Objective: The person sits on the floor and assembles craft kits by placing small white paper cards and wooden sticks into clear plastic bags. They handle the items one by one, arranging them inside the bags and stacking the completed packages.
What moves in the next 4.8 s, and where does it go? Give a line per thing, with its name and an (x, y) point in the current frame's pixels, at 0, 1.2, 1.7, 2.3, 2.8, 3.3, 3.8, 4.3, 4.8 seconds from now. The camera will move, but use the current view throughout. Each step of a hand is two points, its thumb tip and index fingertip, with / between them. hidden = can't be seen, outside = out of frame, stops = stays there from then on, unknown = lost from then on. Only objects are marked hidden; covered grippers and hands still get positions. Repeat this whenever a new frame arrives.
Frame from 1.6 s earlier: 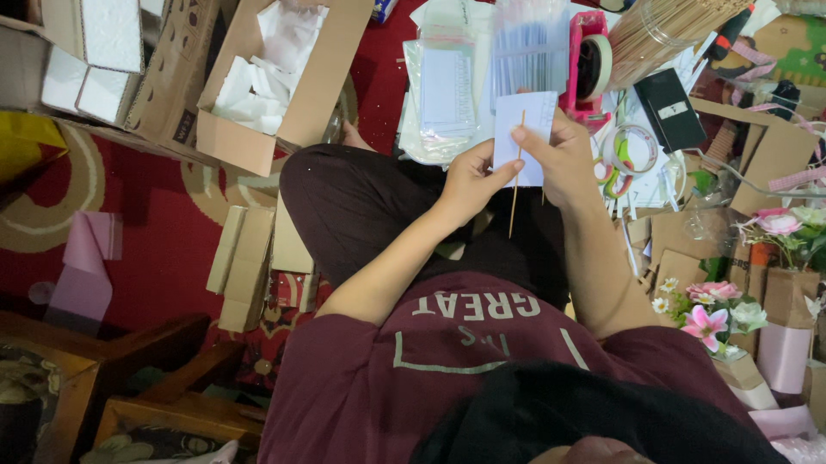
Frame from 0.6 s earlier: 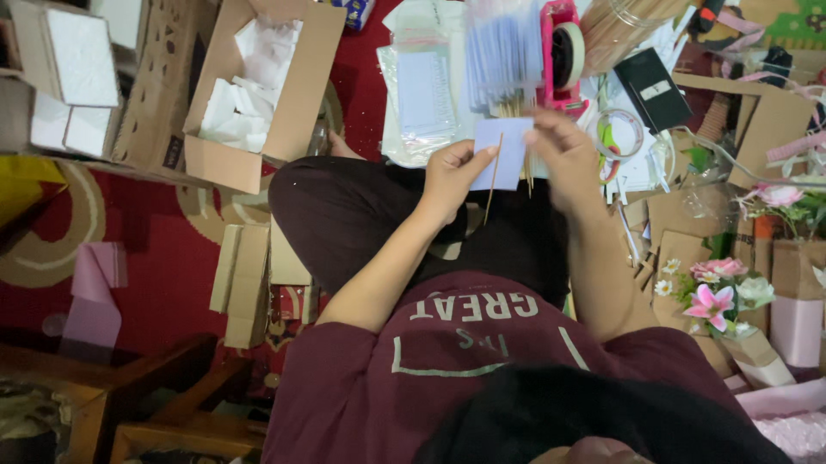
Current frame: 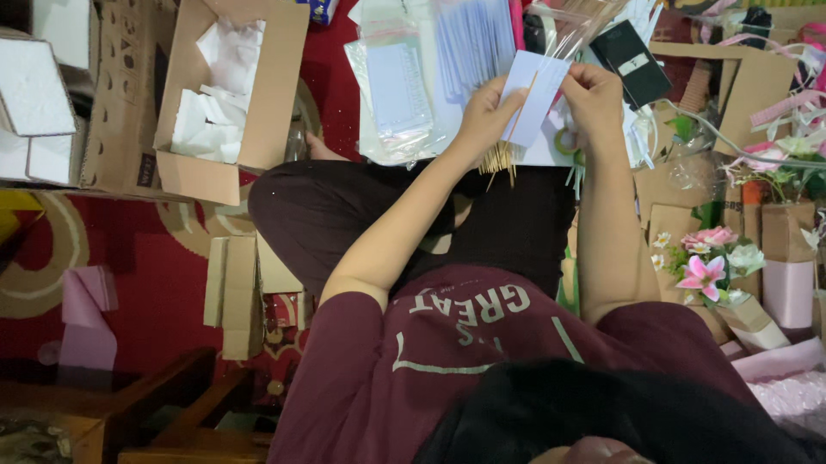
white card in clear plastic sleeve: (530, 97) (525, 97) (521, 88) (438, 101) (424, 107) (420, 115) (420, 135) (433, 139) (443, 138)
thin wooden stick: (511, 130) (506, 135) (513, 126) (465, 135) (457, 140) (449, 158) (430, 173) (432, 174) (438, 178)
left hand: (523, 90)/(529, 85) (516, 91)/(523, 88) (512, 85)/(518, 80) (440, 107)/(438, 89) (429, 112)/(429, 99) (446, 151)/(418, 105) (430, 171)/(408, 109) (437, 175)/(419, 144) (435, 181)/(418, 148)
right hand: (555, 76)/(557, 88) (553, 102)/(560, 108) (559, 104)/(556, 107) (506, 134)/(475, 131) (487, 137)/(457, 133) (470, 148)/(447, 140) (434, 174)/(434, 152) (421, 170)/(424, 168) (436, 144)/(437, 136)

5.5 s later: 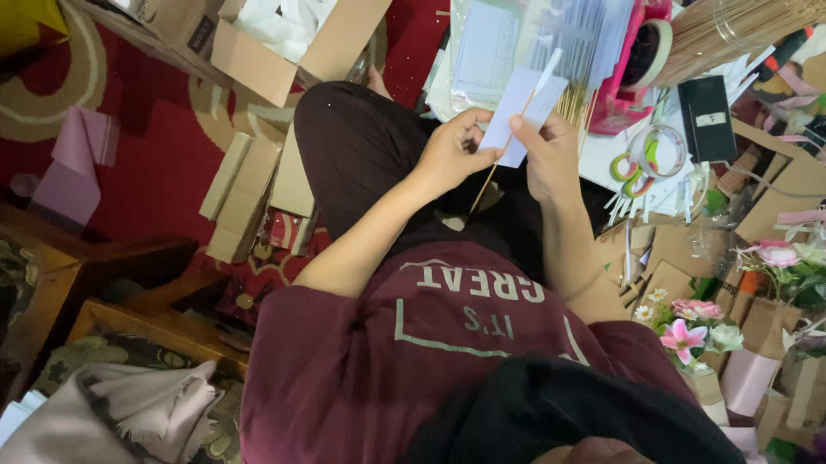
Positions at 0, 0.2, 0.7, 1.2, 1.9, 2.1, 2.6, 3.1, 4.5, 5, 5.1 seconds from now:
white card in clear plastic sleeve: (523, 115) (524, 126) (521, 139) (576, 79) outside outside outside outside stops
thin wooden stick: (503, 151) (501, 160) (500, 170) (541, 137) (659, 117) (653, 105) (599, 120) hidden hidden hidden hidden
white card in clear plastic sleeve: (485, 49) (485, 49) (485, 49) (485, 49) (485, 49) (485, 49) (485, 49) (474, 32) (499, 4) outside outside
left hand: (499, 154)/(499, 124) (501, 161)/(503, 141) (504, 133)/(499, 140) (534, 93)/(524, 96) (603, 7)/outside outside (597, 12)/(609, 19) (542, 1)/outside outside outside outside
right hand: (509, 117)/(515, 121) (522, 110)/(525, 113) (513, 132)/(516, 126) (527, 171)/(539, 161) (648, 120)/(664, 112) (639, 113)/(664, 105) (602, 104)/(617, 80) (593, 98)/(591, 101) outside/(791, 53) unknown

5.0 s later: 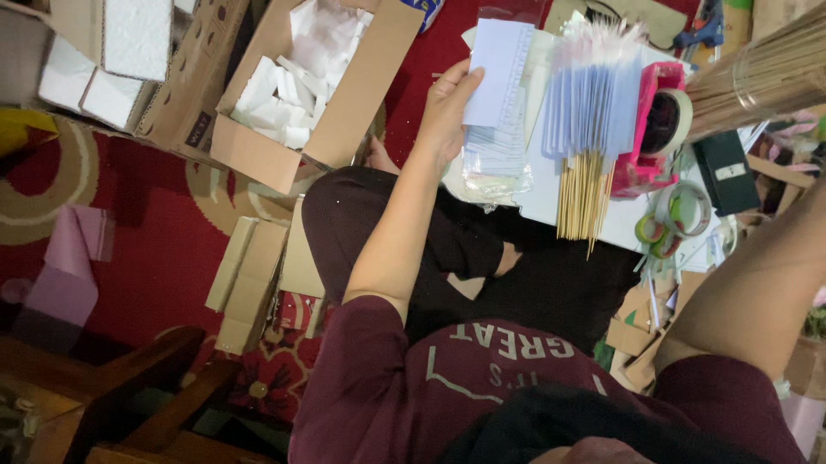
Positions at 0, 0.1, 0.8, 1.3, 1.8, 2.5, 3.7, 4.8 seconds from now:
white card in clear plastic sleeve: (498, 72) (499, 72) (530, 83) (514, 69) (509, 69) (556, 97) (608, 154) (621, 153)
thin wooden stick: hidden hidden hidden (522, 97) (519, 129) (559, 154) (621, 207) (634, 212)
left hand: (481, 73)/(489, 59) (481, 71)/(491, 59) (503, 83)/(517, 66) (515, 96)/(507, 72) (509, 91)/(500, 71) (565, 137)/(561, 127) (625, 186)/(631, 177) (643, 185)/(657, 178)

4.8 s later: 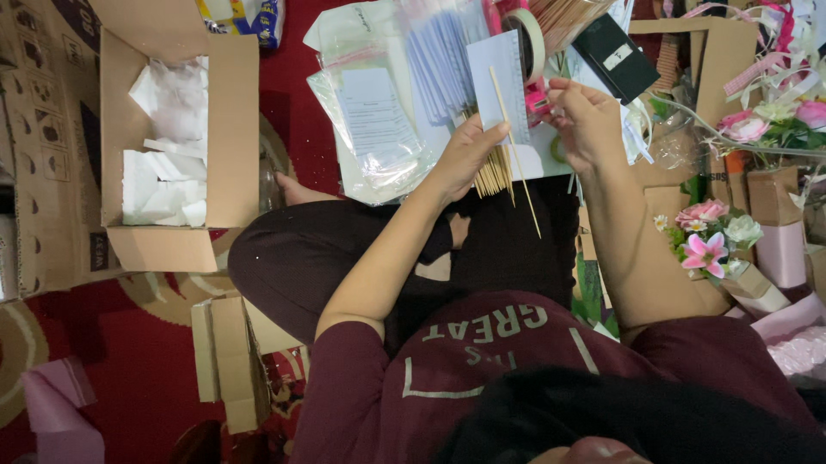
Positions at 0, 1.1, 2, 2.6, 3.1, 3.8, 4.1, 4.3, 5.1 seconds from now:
white card in clear plastic sleeve: (498, 88) (505, 92) (364, 63) (326, 62) (336, 64) (368, 65) (368, 65) (365, 66) (362, 70)
thin wooden stick: (515, 152) (514, 155) (385, 125) (369, 113) (376, 116) (404, 121) (403, 122) stops
left hand: (509, 124)/(522, 110) (510, 127)/(517, 122) (374, 105)/(380, 93) (359, 97)/(358, 91) (364, 99)/(363, 95) (391, 109)/(392, 94) stops
right hand: (549, 100)/(549, 97) (549, 109)/(552, 117) (519, 126)/(512, 119) (410, 141)/(434, 73) (435, 113)/(440, 72) (391, 56)/(354, 72) (387, 60)/(352, 64) (369, 70)/(348, 59) (353, 74)/(357, 60)

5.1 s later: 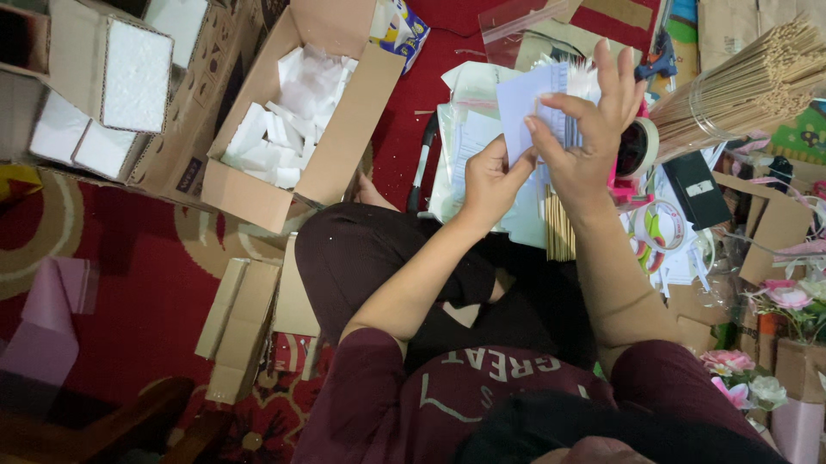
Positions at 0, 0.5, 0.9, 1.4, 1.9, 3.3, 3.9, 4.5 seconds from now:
white card in clear plastic sleeve: (532, 113) (538, 115) (541, 117) (538, 118) (541, 123) (531, 145) (607, 213) (605, 209)
thin wooden stick: (539, 168) (542, 169) (543, 171) (540, 170) (544, 174) (547, 199) (601, 254) (599, 250)
left hand: (534, 151)/(535, 143) (538, 153)/(537, 149) (540, 158)/(541, 147) (536, 154)/(537, 145) (543, 160)/(540, 159) (533, 142)/(527, 136) (615, 203)/(615, 195) (610, 202)/(617, 193)
right hand: (529, 113)/(539, 104) (536, 112)/(543, 109) (536, 114)/(548, 105) (543, 123)/(550, 97) (544, 109)/(547, 112) (669, 154)/(673, 156) (651, 180)/(648, 183) (650, 196)/(656, 204)

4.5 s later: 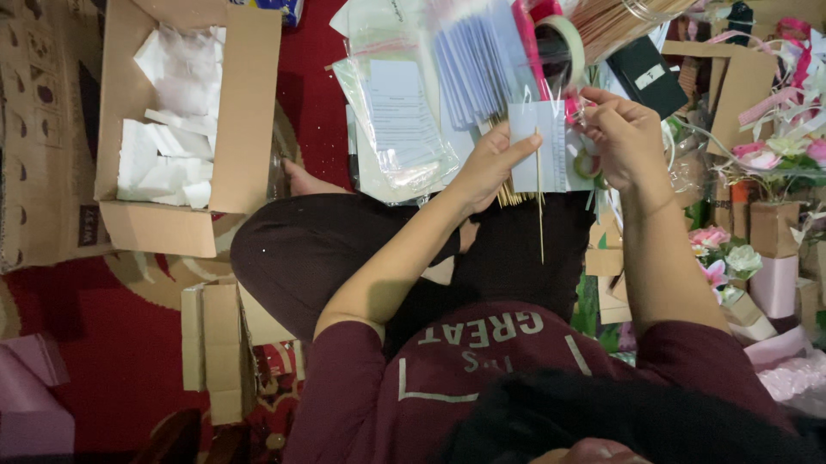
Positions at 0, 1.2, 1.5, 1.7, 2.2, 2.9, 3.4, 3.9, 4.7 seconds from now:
white card in clear plastic sleeve: (537, 146) (394, 85) (379, 83) (384, 88) (374, 98) (378, 101) (376, 83) (407, 82) (440, 78)
thin wooden stick: (539, 193) (447, 129) (429, 121) (442, 129) (425, 128) (443, 140) (436, 130) (450, 133) (453, 137)
left hand: (539, 138)/(547, 122) (406, 91)/(399, 71) (386, 88)/(381, 64) (389, 90)/(382, 77) (377, 88)/(368, 82) (388, 102)/(384, 83) (430, 121)/(397, 75) (443, 130)/(408, 82) (455, 139)/(430, 86)
right hand: (585, 115)/(591, 125) (583, 118)/(585, 127) (585, 129)/(587, 135) (545, 130)/(545, 129) (459, 153)/(471, 118) (436, 119)/(419, 129) (447, 112)/(423, 110) (455, 115)/(458, 69) (440, 123)/(449, 126)

